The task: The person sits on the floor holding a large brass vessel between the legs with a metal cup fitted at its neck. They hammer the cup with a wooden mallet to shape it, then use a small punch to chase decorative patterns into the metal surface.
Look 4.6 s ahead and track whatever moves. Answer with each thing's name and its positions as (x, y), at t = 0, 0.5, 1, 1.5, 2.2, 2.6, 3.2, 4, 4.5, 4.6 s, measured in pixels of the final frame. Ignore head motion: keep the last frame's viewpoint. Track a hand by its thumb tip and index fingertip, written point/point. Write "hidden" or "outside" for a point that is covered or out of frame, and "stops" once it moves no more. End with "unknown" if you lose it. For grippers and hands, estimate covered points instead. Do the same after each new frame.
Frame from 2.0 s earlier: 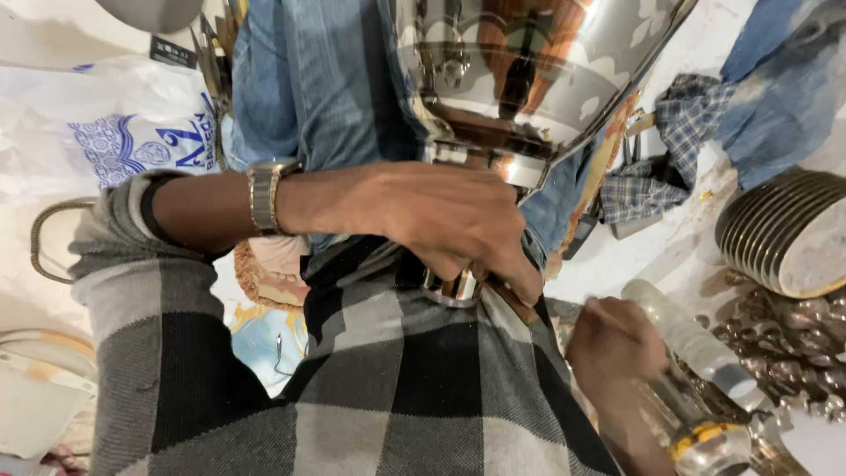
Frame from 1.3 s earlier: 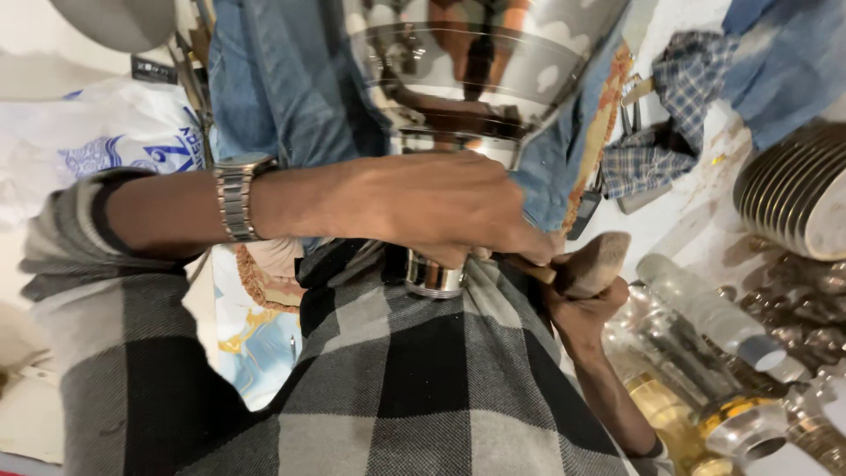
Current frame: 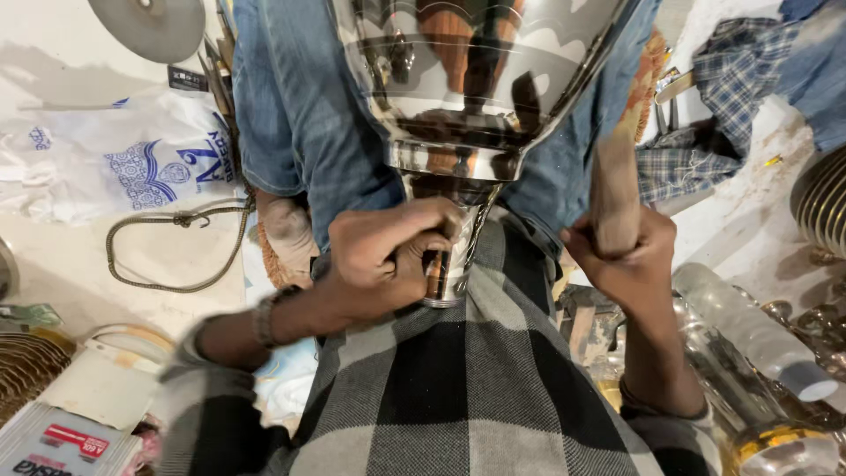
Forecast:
wooden mallet stick: (615, 192) (616, 65) (598, 93) (650, 217) (641, 386) (634, 407) (607, 315) (616, 274) (706, 144) (615, 216)
small metal punch: (453, 225) (436, 229) (454, 230) (502, 258) (505, 313) (505, 329) (544, 323) (539, 263) (521, 252) (514, 250)
left hand: (425, 231)/(457, 209) (421, 227)/(425, 209) (427, 239)/(452, 213) (459, 275)/(504, 236) (462, 277)/(523, 305) (472, 301)/(513, 320) (499, 287)/(558, 306) (499, 247)/(546, 249) (475, 275)/(514, 234) (484, 272)/(503, 242)
right hand: (566, 231)/(578, 228) (548, 145)/(557, 134) (586, 166)/(593, 150) (581, 250)/(589, 254) (576, 343)/(585, 315) (585, 314)/(602, 309) (561, 296)/(574, 294) (574, 278)/(582, 273) (613, 200)/(629, 210) (638, 240)/(633, 211)

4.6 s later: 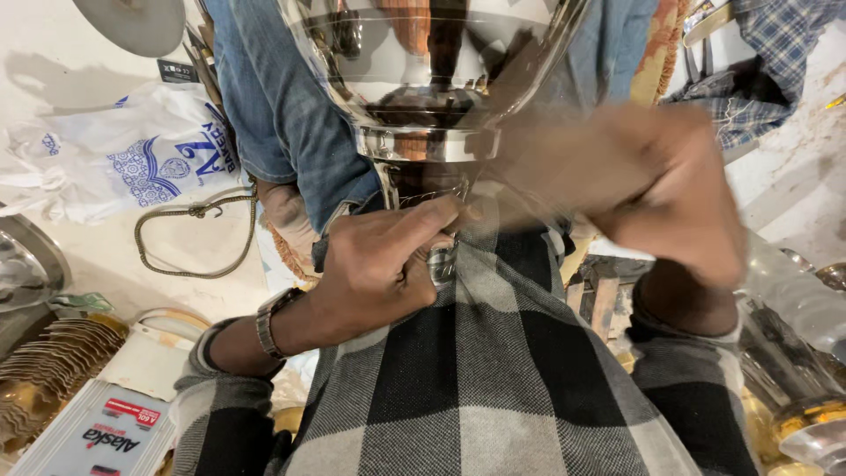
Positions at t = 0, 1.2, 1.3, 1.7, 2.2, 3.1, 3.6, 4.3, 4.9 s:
large shiny engraved metal vase: (430, 46) (430, 46) outside outside outside stops
wooden mallet stick: (562, 172) (666, 161) (710, 132) (558, 10) (533, 80) (601, 8) (589, 116) (661, 146) outside
small metal punch: (463, 216) (331, 155) (332, 167) (360, 193) (403, 205) (396, 209) (389, 209) (430, 233) (465, 243)
left hand: (431, 240)/(450, 208) (353, 177)/(345, 135) (347, 189)/(342, 154) (368, 214)/(357, 176) (391, 224)/(394, 188) (400, 221)/(387, 189) (398, 220)/(384, 203) (419, 230)/(417, 196) (433, 277)/(457, 228)
right hand: (590, 199)/(580, 165) (561, 178)/(588, 168) (585, 153)/(629, 120) (523, 214)/(502, 145) (654, 183)/(580, 63) (760, 99)/(760, 5) (766, 61)/(788, 10) outside (782, 242)/(778, 175)

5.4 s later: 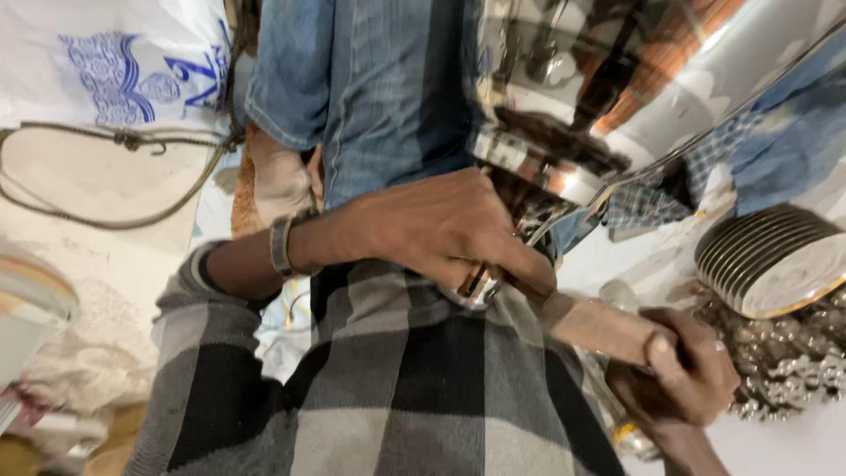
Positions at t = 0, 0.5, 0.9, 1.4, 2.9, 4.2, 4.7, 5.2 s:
wooden mallet stick: (605, 331) (772, 144) (650, 113) (624, 104) (635, 161) (606, 307) (559, 294) (633, 382)
small metal punch: (526, 288) (525, 230) (504, 227) (486, 230) (512, 231) (556, 295) (550, 298) (539, 315)
left hand: (506, 277)/(545, 291) (486, 225)/(533, 208) (477, 234)/(497, 209) (479, 232)/(487, 210) (481, 243)/(511, 211) (512, 261)/(577, 280) (506, 264)/(570, 282) (507, 286)/(555, 310)
right hand: (640, 328)/(666, 319) (698, 267)/(711, 244) (731, 240)/(729, 202) (715, 209)/(681, 144) (703, 256)/(688, 195) (554, 270)/(566, 271) (548, 289)/(559, 282) (565, 326)/(585, 301)

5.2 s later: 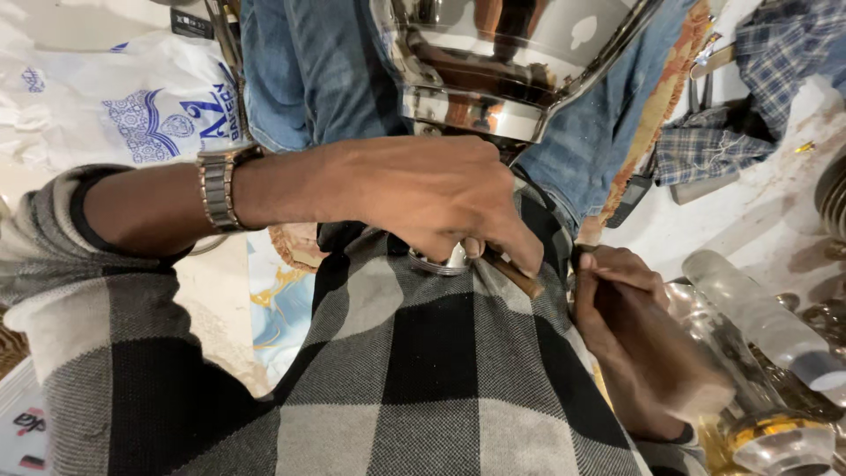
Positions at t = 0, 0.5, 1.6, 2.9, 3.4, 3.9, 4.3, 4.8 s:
wooden mallet stick: (661, 350) (586, 315) (459, 45) (587, 29) (544, 94) (503, 81) (466, 98) (338, 53)
small metal punch: (512, 274) (497, 282) (424, 153) (435, 150) (438, 155) (440, 160) (432, 167) (418, 170)
left hand: (472, 245)/(528, 265) (471, 236)/(495, 261) (430, 168)/(421, 132) (429, 160)/(433, 128) (439, 169)/(447, 133) (424, 173)/(436, 145) (432, 175)/(435, 162) (428, 178)/(417, 152)
right hand: (566, 290)/(591, 258) (587, 269)/(598, 268) (551, 167)/(538, 106) (631, 174)/(623, 129) (687, 136)/(678, 115) (667, 102)/(649, 82) (588, 102)/(589, 60) (480, 77)/(497, 36)

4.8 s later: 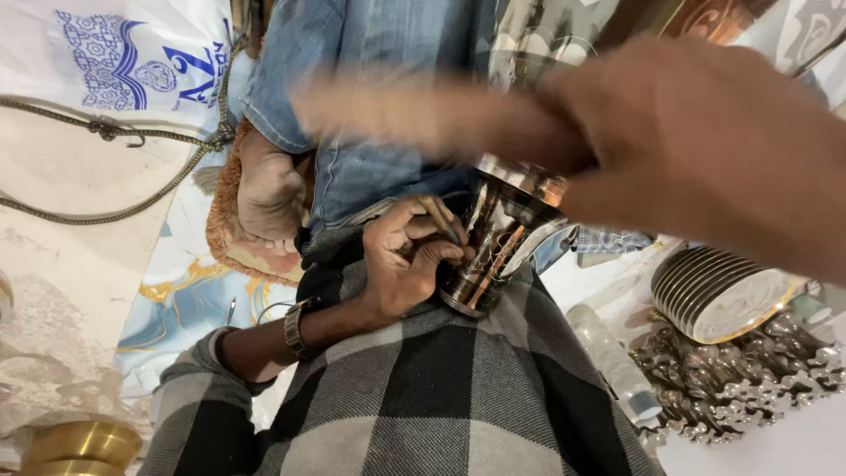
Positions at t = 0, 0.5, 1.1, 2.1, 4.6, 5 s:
large shiny engraved metal vase: (608, 26) outside outside outside (679, 88) (698, 90)
wooden mallet stick: (443, 119) (675, 39) (686, 115) (652, 128) (598, 163) (645, 217)
small metal punch: (446, 225) (343, 55) outside hidden hidden hidden
left hand: (451, 233)/(451, 209) (375, 84)/(353, 50) outside outside unknown
right hand: (585, 197)/(601, 168) (648, 177)/(679, 135) (632, 113)/(634, 106) (630, 119)/(612, 110) (568, 172)/(548, 147) (556, 219)/(567, 224)

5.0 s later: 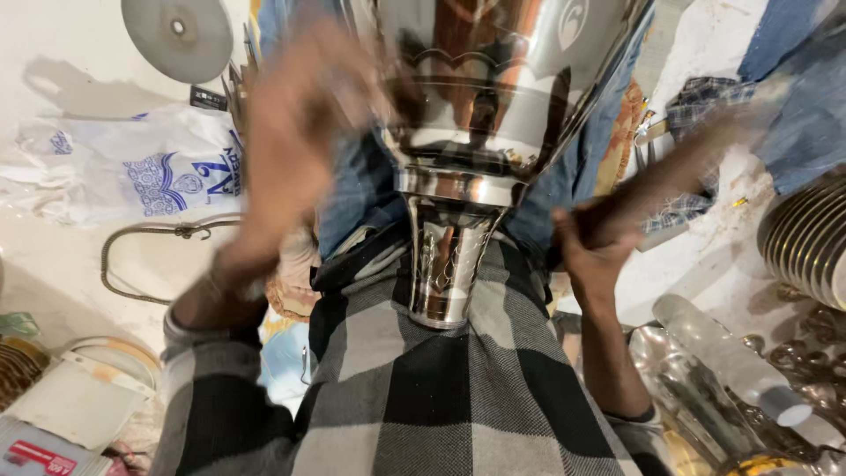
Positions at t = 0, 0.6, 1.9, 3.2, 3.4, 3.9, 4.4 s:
wooden mallet stick: (661, 178) (569, 226) (571, 226) (498, 91) (650, 79) (700, 167) (631, 261)
small metal punch: hidden (489, 227) (487, 226) (468, 221) (478, 221) (485, 226) (493, 249)
right hand: (557, 212)/(573, 214) (533, 251)/(553, 251) (593, 234)/(607, 244) (581, 159)/(585, 131) (580, 168)/(595, 157) (589, 226)/(602, 216) (571, 267)/(582, 267)

